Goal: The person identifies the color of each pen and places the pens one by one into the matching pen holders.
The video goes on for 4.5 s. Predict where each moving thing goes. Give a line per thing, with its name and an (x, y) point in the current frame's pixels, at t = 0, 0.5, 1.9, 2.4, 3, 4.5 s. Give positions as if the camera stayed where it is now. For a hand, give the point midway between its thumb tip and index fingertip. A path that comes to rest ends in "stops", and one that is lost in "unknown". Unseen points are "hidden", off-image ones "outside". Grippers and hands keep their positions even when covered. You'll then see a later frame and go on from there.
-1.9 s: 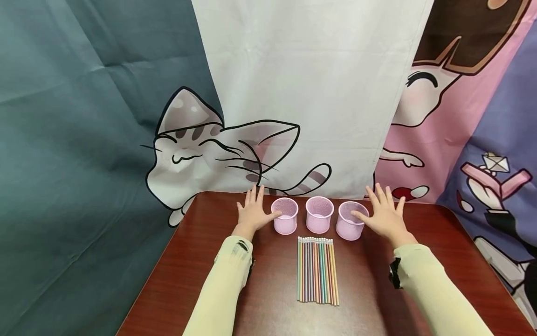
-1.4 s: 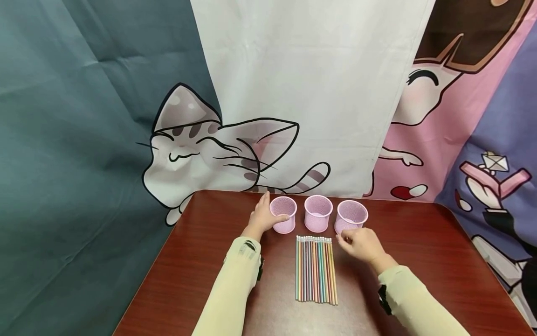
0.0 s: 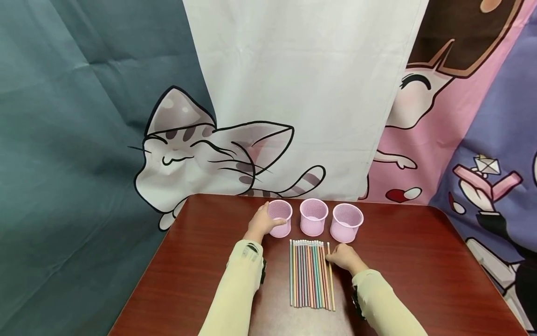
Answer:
yellow pencil with white eraser: (331, 276) (335, 275) (344, 240) (347, 222) (355, 204) (352, 206)
right hand: (332, 261) (333, 261) (339, 222) (346, 203) (358, 185) (364, 189)

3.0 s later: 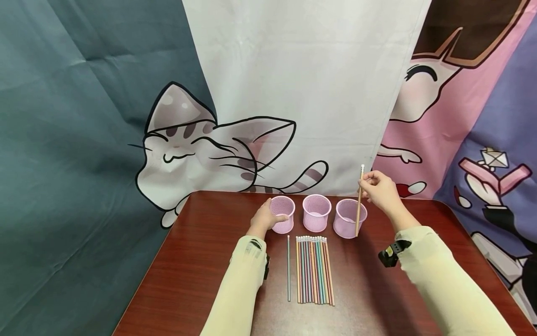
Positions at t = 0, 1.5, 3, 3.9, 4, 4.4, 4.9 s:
yellow pencil with white eraser: (359, 201) (355, 202) (362, 211) stops
right hand: (362, 181) (368, 185) (379, 198) (363, 244) (357, 246) (334, 250) (330, 250)

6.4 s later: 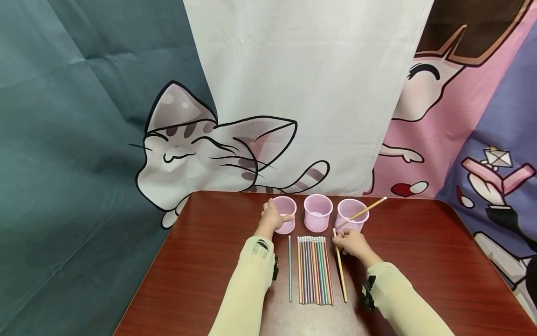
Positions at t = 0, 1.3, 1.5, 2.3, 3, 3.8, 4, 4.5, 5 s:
yellow pencil with white eraser: (340, 265) (350, 204) (355, 196) (359, 196) (354, 205) (352, 211) (354, 209) stops
right hand: (337, 244) (356, 182) (364, 175) (379, 173) (369, 191) (373, 198) (377, 197) (382, 192) (340, 222)

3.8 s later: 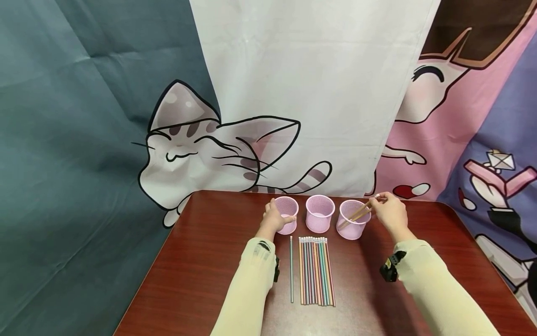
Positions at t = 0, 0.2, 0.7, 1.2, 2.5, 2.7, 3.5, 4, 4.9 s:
yellow pencil with white eraser: (327, 272) (327, 272) (327, 272) (327, 272) (328, 270) (328, 270) (329, 267) (333, 252) (347, 221)
right hand: (376, 199) (380, 198) (385, 193) (343, 223) (328, 256) (328, 256) (328, 254) (334, 241) (352, 211)

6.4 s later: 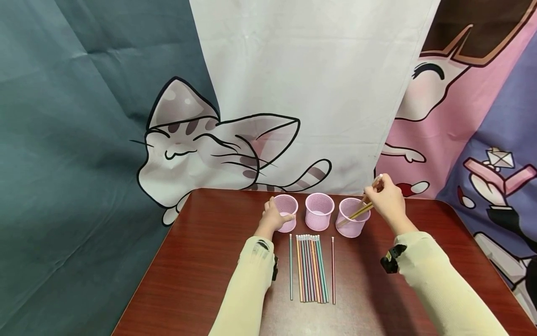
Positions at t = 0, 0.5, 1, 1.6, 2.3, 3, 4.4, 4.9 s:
yellow pencil with white eraser: (363, 199) (359, 208) stops
right hand: (374, 187) (370, 197) (370, 203) (384, 198) (372, 199) (315, 254) stops

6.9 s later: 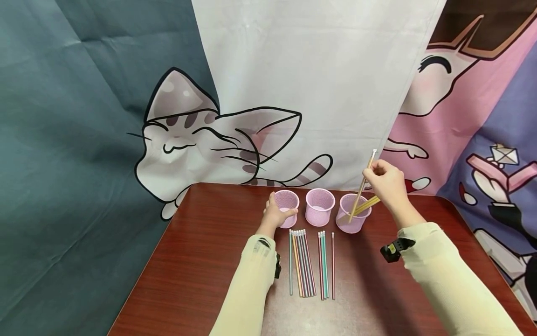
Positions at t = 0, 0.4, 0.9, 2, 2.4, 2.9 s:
yellow pencil with white eraser: (362, 187) (369, 190) (363, 200) stops
right hand: (370, 172) (382, 172) (375, 190) (383, 189) (370, 191) (308, 239)

